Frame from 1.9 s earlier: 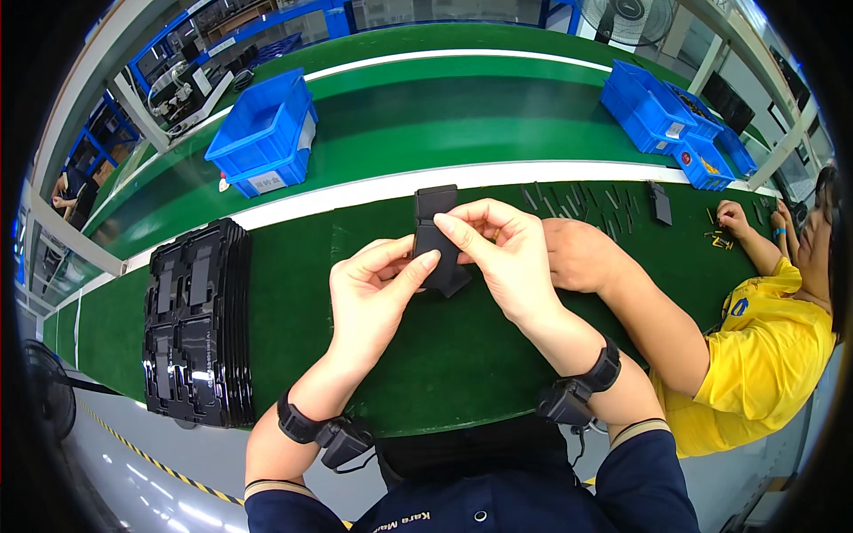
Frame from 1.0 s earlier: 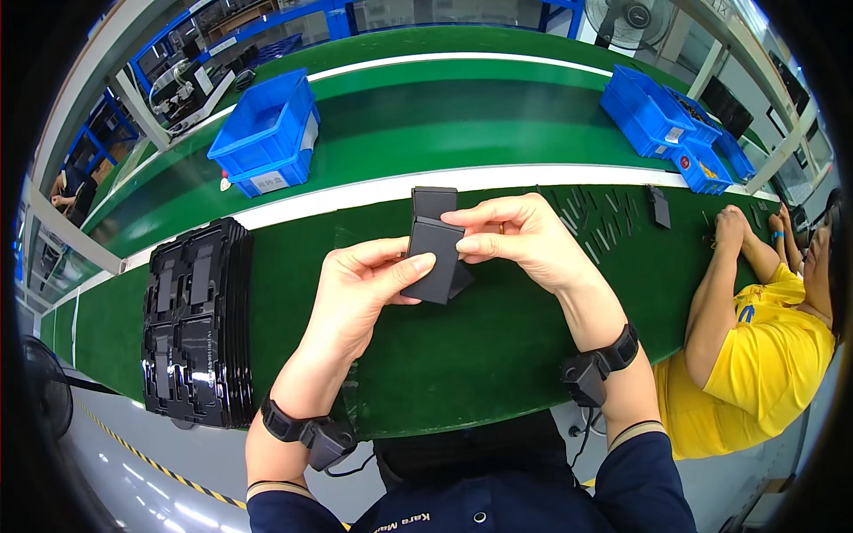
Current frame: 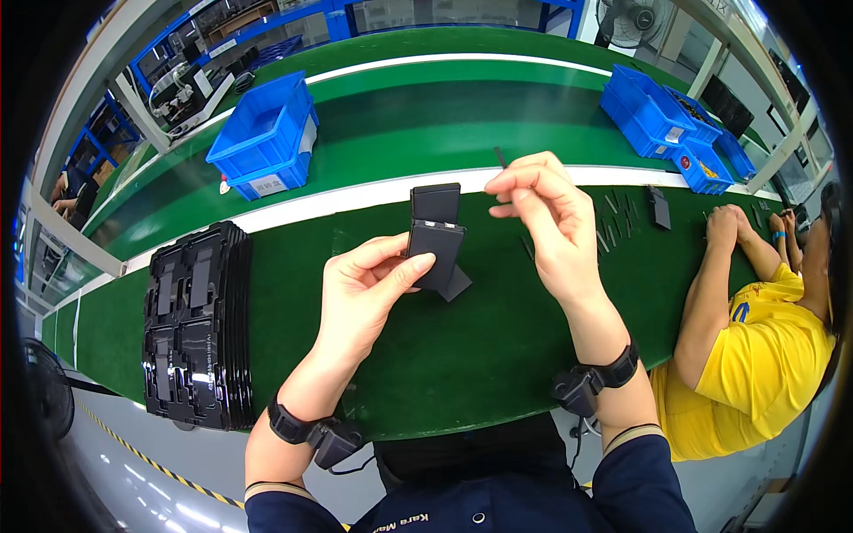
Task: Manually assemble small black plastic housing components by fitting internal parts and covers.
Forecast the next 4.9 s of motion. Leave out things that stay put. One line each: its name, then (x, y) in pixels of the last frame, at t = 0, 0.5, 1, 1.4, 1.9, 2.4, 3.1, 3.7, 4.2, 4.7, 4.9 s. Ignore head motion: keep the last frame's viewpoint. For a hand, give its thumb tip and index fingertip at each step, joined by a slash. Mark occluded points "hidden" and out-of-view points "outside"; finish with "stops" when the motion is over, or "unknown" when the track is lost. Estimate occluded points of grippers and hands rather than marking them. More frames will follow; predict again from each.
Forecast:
black plastic housing with hinged cover: (433, 239) (434, 242) (424, 260) (421, 271) (428, 265) (428, 273) stops
thin black strip: (503, 159) (463, 199) (473, 195) (478, 241) hidden hidden hidden hidden hidden hidden hidden
left hand: (425, 262)/(425, 234) (427, 264)/(424, 236) (419, 253)/(421, 237) (416, 251)/(419, 249) (425, 252)/(425, 241) (428, 262)/(426, 251) (431, 272)/(428, 263) (433, 275)/(428, 262) (433, 278)/(430, 260) (428, 274)/(424, 258) (427, 271)/(424, 259)
right hand: (514, 186)/(492, 186) (473, 233)/(461, 223) (484, 214)/(478, 204) (481, 221)/(485, 214) (457, 252)/(451, 250) (462, 263)/(456, 256) (452, 292)/(457, 282) (454, 290)/(462, 281) (462, 290)/(466, 284) (457, 282)/(462, 269) (462, 288)/(461, 273)

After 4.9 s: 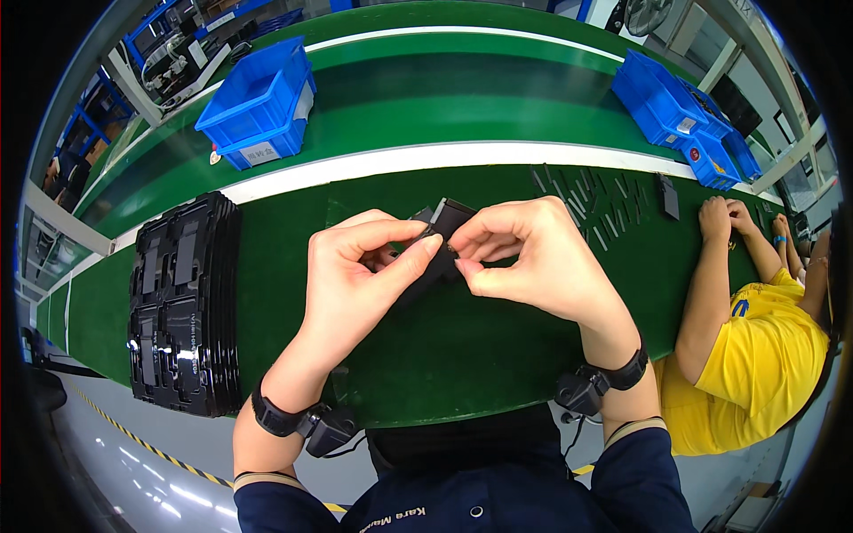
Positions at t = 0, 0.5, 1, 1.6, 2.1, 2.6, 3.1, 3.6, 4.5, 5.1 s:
black plastic housing with hinged cover: (437, 249) (432, 249) (430, 258) (426, 256) (431, 254) (426, 237) (426, 233) (419, 226) (437, 245) (441, 253)
left hand: (430, 246)/(426, 232) (425, 242)/(422, 231) (428, 245)/(425, 235) (426, 243)/(422, 232) (431, 246)/(427, 234) (421, 233)/(420, 220) (423, 230)/(421, 213) (414, 220)/(412, 202) (436, 249)/(441, 222) (440, 258)/(445, 234)
right hand: (468, 266)/(467, 250) (454, 255)/(460, 243) (464, 264)/(466, 253) (468, 266)/(457, 256) (467, 268)/(462, 259) (463, 244)/(453, 242) (452, 225)/(444, 233) (459, 217)/(435, 222) (464, 223)/(453, 222) (463, 244)/(462, 244)

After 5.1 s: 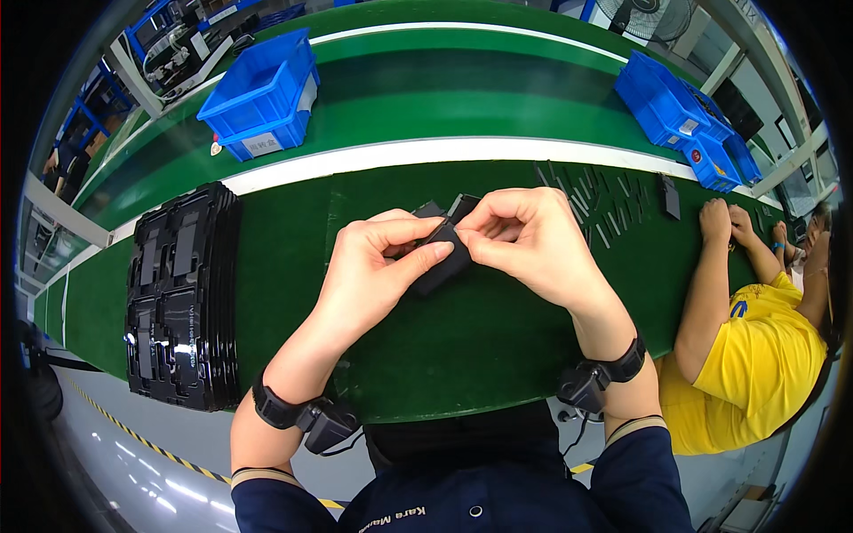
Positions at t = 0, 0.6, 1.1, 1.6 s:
black plastic housing with hinged cover: (445, 247) (395, 187) (428, 204) (440, 212)
thin black strip: hidden (481, 214) (465, 186) (443, 200)
left hand: (444, 251)/(450, 228) (392, 186)/(393, 167) (425, 212)/(425, 186) (434, 224)/(434, 195)
right hand: (468, 238)/(467, 238) (499, 218)/(491, 211) (471, 204)/(466, 181) (459, 199)/(452, 196)

